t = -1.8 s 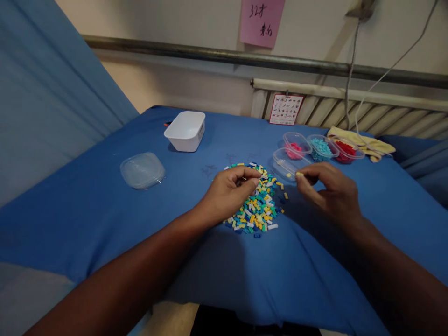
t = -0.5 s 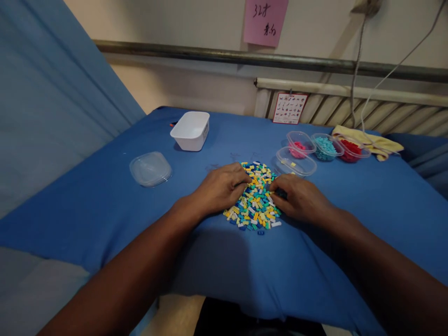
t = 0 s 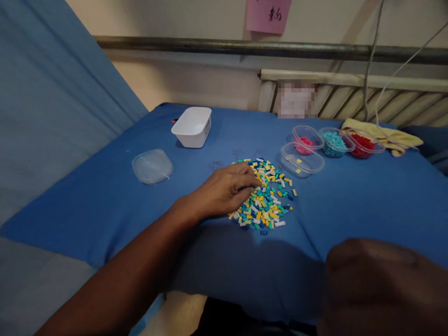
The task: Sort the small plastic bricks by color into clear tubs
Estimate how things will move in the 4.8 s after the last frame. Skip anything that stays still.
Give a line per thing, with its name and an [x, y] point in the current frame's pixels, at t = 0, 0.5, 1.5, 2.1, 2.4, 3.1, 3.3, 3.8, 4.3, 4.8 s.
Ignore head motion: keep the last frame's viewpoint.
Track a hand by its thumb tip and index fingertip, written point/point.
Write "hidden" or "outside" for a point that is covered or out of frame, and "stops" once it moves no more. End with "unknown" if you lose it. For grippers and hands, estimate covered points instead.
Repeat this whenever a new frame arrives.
pale yellow brick: hidden [348, 238] [266, 192] [269, 189] [270, 191] [277, 190] [280, 190] [274, 188] stops
left hand: [253, 190]/[263, 191] [256, 209]/[267, 213] [272, 195]/[275, 193] [270, 190]/[272, 188] [273, 193]/[274, 191] [266, 218]/[273, 222] [266, 214]/[269, 216] [275, 186]/[278, 190] [276, 185]/[276, 186] [277, 189]/[277, 190]

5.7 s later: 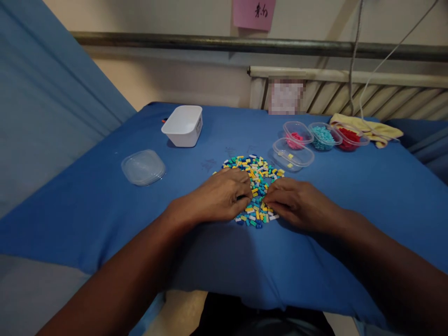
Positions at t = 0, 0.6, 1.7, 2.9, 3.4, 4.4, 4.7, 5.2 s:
left hand: [249, 200]/[250, 207] [257, 210]/[268, 211] [260, 210]/[259, 213] [269, 182]/[273, 184] [274, 188]/[267, 190] [267, 181]/[268, 178] [270, 183]/[269, 178] [272, 182]/[272, 178]
right hand: [270, 206]/[267, 213] [278, 207]/[269, 207] [275, 201]/[268, 200] [269, 184]/[271, 182] [269, 192]/[270, 190] [268, 182]/[269, 178] [267, 185]/[268, 182] [270, 183]/[269, 178]

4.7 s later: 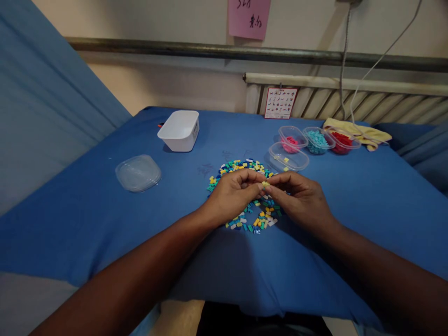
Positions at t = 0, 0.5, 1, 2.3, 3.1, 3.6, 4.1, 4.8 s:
left hand: [267, 187]/[266, 183] [269, 186]/[270, 182] [247, 187]/[253, 190] [246, 191]/[251, 195] [234, 180]/[238, 181] [235, 202]/[243, 200] [234, 198]/[243, 199] [235, 203]/[242, 205]
right hand: [264, 189]/[266, 186] [268, 188]/[266, 182] [280, 181]/[273, 181] [268, 200]/[260, 194] [282, 179]/[278, 176] [261, 215]/[255, 216] [264, 218]/[260, 221] [264, 214]/[259, 217]

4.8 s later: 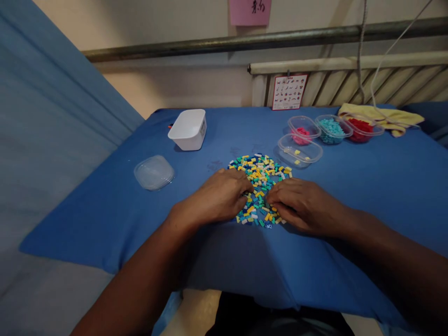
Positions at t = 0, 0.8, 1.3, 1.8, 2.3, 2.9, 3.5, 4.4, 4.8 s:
pale yellow brick: hidden hidden hidden [275, 185] [276, 183] [278, 175] [274, 177] [277, 182] [288, 164]
left hand: [244, 197]/[251, 199] [269, 183]/[268, 183] [262, 180]/[263, 178] [250, 199]/[254, 203] [273, 184]/[272, 182] [280, 176]/[277, 172] [279, 180]/[274, 177] [284, 185]/[278, 182] [272, 166]/[271, 165]
right hand: [274, 208]/[270, 210] [273, 188]/[269, 187] [279, 187]/[271, 185] [273, 189]/[270, 183] [273, 185]/[272, 180] [275, 178]/[273, 173] [275, 180]/[276, 174] [276, 190]/[277, 188] [290, 168]/[286, 164]

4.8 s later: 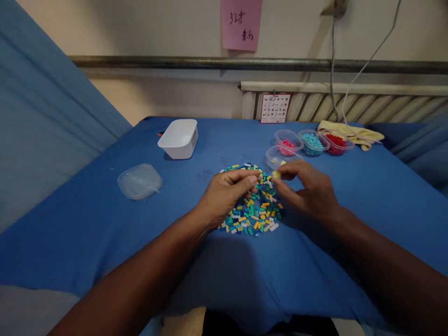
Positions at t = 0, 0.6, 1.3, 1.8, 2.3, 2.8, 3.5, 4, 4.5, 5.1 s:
pale yellow brick: hidden hidden hidden hidden [263, 205] [261, 194] [262, 191] [292, 158] hidden hidden
left hand: [261, 177]/[260, 176] [239, 205]/[244, 209] [237, 234]/[234, 234] [241, 230]/[237, 238] [261, 203]/[262, 202] [264, 197]/[264, 192] [267, 195]/[262, 190] [259, 208]/[264, 211] [245, 204]/[251, 208] [219, 218]/[225, 222]
right hand: [277, 179]/[274, 175] [257, 222]/[254, 227] [253, 227]/[255, 229] [268, 219]/[267, 222] [265, 207]/[264, 210] [260, 196]/[263, 197] [262, 192]/[263, 190] [291, 165]/[287, 156] [269, 232]/[263, 238] [274, 230]/[273, 236]

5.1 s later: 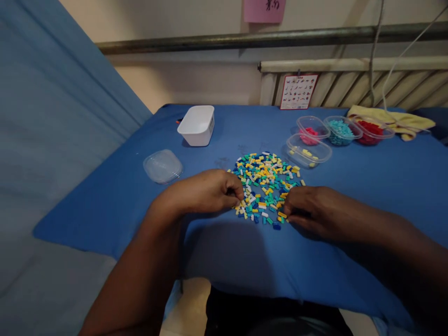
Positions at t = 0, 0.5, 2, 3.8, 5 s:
left hand: [237, 203]/[242, 206] [244, 210]/[253, 215] [284, 179]/[283, 174] [240, 205]/[245, 210] [246, 194]/[255, 194]
right hand: [292, 218]/[291, 224] [284, 217]/[277, 220] [281, 183]/[284, 181] [274, 202]/[259, 198] [269, 209]/[258, 208]

